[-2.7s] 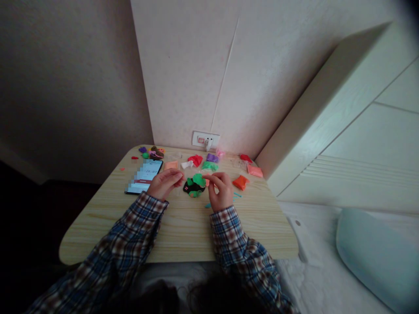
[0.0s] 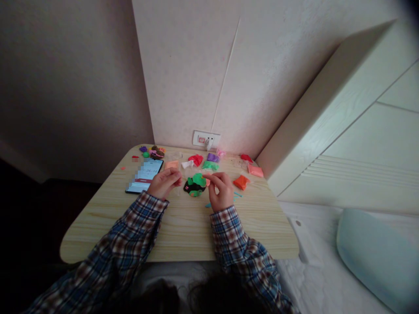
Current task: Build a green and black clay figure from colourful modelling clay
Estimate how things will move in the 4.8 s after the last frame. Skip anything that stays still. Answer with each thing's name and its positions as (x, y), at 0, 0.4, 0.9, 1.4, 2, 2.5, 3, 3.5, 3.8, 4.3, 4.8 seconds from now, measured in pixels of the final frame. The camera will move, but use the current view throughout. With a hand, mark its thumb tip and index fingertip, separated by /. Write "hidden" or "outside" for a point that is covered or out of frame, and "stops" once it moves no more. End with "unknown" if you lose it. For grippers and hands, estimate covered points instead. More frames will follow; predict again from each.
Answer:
right hand: (212, 182)/(202, 176) (209, 186)/(205, 179) (195, 186)/(200, 179) (196, 185)/(200, 179) (197, 185)/(200, 180) (194, 189)/(199, 182) (196, 188)/(199, 182) (196, 189)/(198, 182) (196, 187)/(198, 182) (195, 190)/(195, 184) (192, 196)/(196, 185)

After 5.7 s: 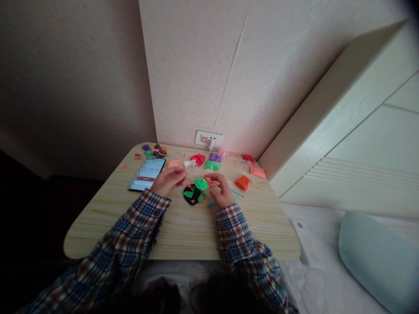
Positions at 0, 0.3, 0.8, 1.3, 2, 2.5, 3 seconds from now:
right hand: (212, 191)/(206, 178) (214, 180)/(207, 178) (214, 181)/(205, 179) (214, 183)/(205, 180) stops

